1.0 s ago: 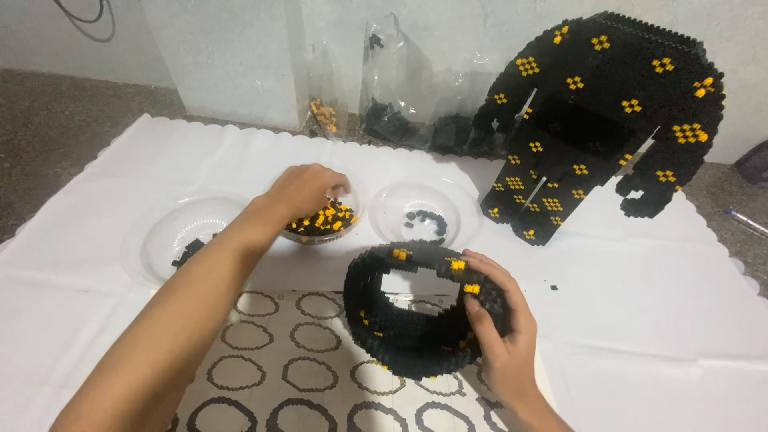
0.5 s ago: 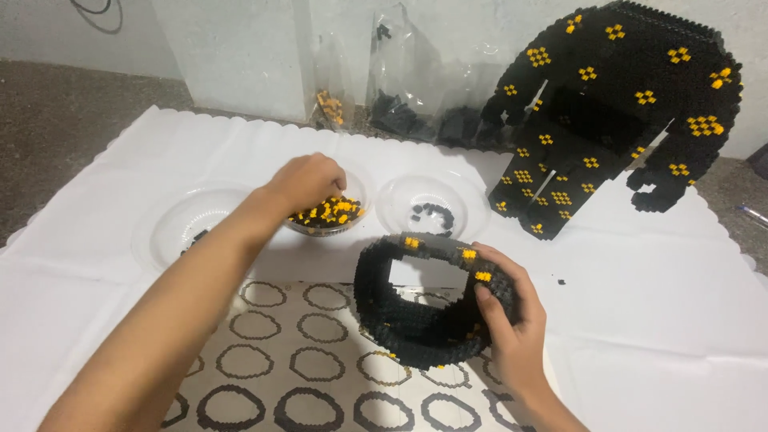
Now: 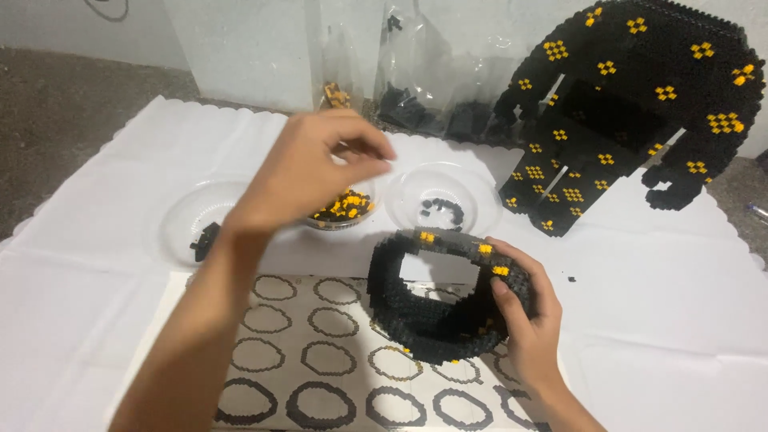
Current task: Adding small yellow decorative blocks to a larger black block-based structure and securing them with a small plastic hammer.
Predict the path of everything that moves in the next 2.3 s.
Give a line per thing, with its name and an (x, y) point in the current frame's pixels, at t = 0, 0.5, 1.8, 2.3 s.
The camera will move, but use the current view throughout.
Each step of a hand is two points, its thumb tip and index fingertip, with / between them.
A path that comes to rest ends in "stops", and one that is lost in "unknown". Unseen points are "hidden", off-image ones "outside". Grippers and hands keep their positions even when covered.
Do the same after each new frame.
left hand: (391, 167)/(397, 158) (415, 188)/(418, 184) (416, 224)/(413, 217) (398, 196)/(409, 187)

